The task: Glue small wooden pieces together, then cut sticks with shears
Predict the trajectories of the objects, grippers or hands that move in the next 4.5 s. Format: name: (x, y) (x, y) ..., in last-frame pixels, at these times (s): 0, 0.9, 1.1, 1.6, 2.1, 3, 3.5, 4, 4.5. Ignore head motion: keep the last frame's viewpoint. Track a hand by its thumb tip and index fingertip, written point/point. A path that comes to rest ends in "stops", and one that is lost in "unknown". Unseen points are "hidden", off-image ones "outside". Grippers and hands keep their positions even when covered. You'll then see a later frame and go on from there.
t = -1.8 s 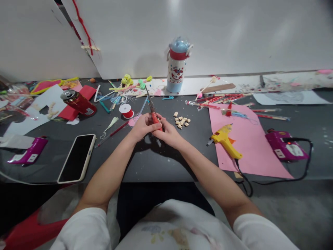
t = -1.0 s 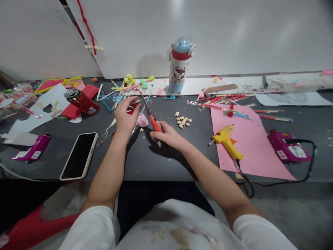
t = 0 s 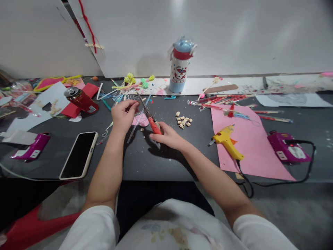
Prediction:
red-handled metal shears: (149, 117) (155, 113) (155, 113) (154, 112) (149, 117) (156, 111) (155, 112) (156, 111) (148, 117)
left hand: (139, 103)/(138, 104) (165, 124)/(162, 116) (166, 123)/(162, 117) (145, 104)/(139, 98) (134, 101)/(135, 101) (160, 117)/(160, 113) (165, 125)/(162, 116) (164, 120)/(163, 116) (137, 104)/(137, 102)
right hand: (150, 136)/(156, 131) (152, 130)/(155, 124) (152, 130)/(154, 124) (152, 130)/(155, 127) (148, 136)/(152, 129) (152, 128)/(155, 126) (152, 129)/(153, 121) (153, 127)/(155, 125) (149, 136)/(155, 130)

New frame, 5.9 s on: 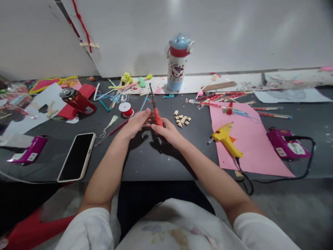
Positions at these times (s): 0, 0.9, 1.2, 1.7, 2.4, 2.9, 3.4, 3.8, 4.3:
red-handled metal shears: (156, 109) (153, 110) (154, 111) (146, 118) (146, 118) (156, 109) (153, 111) stops
left hand: (152, 110)/(157, 115) (163, 123)/(161, 120) (148, 106)/(150, 105) (133, 102)/(136, 105) (135, 103)/(136, 110) (155, 114)/(159, 114) (162, 124)/(161, 115) (163, 124)/(161, 115) (160, 120)/(158, 108)
right hand: (150, 126)/(153, 123) (149, 128)/(150, 118) (149, 127)/(154, 126) (146, 138)/(152, 128) (146, 138)/(152, 131) (151, 126)/(153, 123) (150, 129)/(152, 118) (150, 129)/(152, 117) (149, 127)/(152, 123)

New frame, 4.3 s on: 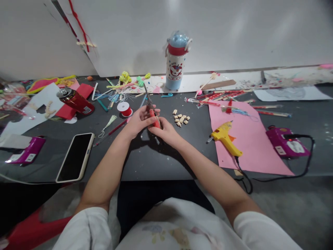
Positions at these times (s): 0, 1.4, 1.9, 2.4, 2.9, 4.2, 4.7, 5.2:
left hand: (158, 120)/(156, 108) (147, 105)/(150, 103) (144, 103)/(149, 103) (142, 102)/(148, 104) (142, 105)/(148, 104) (145, 106)/(141, 108) stops
right hand: (147, 127)/(151, 123) (146, 130)/(151, 126) (145, 132)/(151, 125) (144, 133)/(151, 125) (144, 133)/(151, 125) (153, 129)/(159, 117) (152, 129)/(158, 118) (150, 130)/(157, 119)

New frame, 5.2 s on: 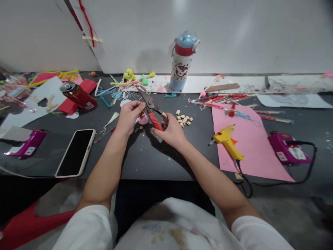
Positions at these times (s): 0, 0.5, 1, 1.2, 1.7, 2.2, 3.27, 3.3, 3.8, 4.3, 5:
red-handled metal shears: (152, 110) (155, 108) (162, 103) (168, 100) (160, 104) (152, 110) (147, 115) (147, 115) (156, 108) (155, 109) (158, 107)
left hand: (147, 104)/(144, 108) (145, 104)/(143, 107) (145, 109)/(144, 111) (143, 111)/(142, 113) (152, 118)/(148, 122) (140, 105)/(138, 101) (136, 101)/(138, 104) (137, 101)/(138, 104) (156, 108)/(158, 112) (165, 118)/(162, 115) (157, 108)/(148, 102)
right hand: (152, 129)/(160, 119) (153, 126)/(161, 119) (156, 120)/(164, 116) (160, 117)/(167, 115) (156, 122)/(162, 118) (151, 129)/(158, 121) (148, 136)/(153, 126) (148, 135)/(153, 127) (152, 126)/(155, 123) (151, 127)/(151, 123) (153, 124)/(159, 121)

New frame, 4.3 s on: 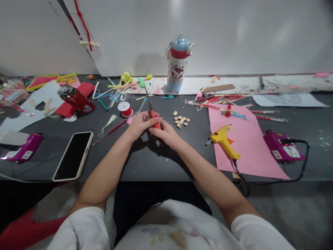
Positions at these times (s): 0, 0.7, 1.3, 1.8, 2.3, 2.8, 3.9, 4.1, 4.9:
red-handled metal shears: (152, 111) (155, 109) (146, 116) (146, 116) (146, 116) (150, 112) (154, 111) (153, 110) (148, 115)
left hand: (161, 120)/(159, 117) (153, 110)/(145, 104) (135, 103)/(135, 103) (133, 102)/(134, 102) (134, 102)/(135, 103) (139, 101)/(137, 99) (162, 121)/(160, 118) (163, 121)/(160, 118) (135, 103)/(137, 103)
right hand: (148, 128)/(148, 125) (150, 126)/(156, 123) (147, 135)/(152, 126) (146, 136)/(151, 126) (145, 137)/(151, 127) (148, 130)/(153, 128) (150, 128)/(152, 128) (150, 127)/(152, 126) (147, 133)/(151, 127)

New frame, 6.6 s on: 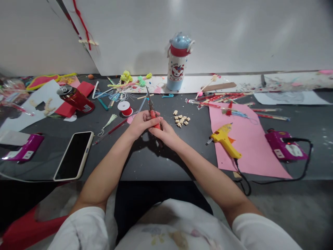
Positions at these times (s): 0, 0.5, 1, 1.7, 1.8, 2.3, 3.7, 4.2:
red-handled metal shears: (152, 111) (153, 110) (150, 113) (145, 117) (145, 117) (145, 117) (154, 110) (154, 111)
left hand: (162, 120)/(160, 115) (163, 119)/(160, 116) (141, 103)/(135, 94) (131, 100)/(132, 100) (131, 100)/(132, 100) (131, 97)/(132, 103) (162, 119)/(160, 116) (162, 118)/(160, 116)

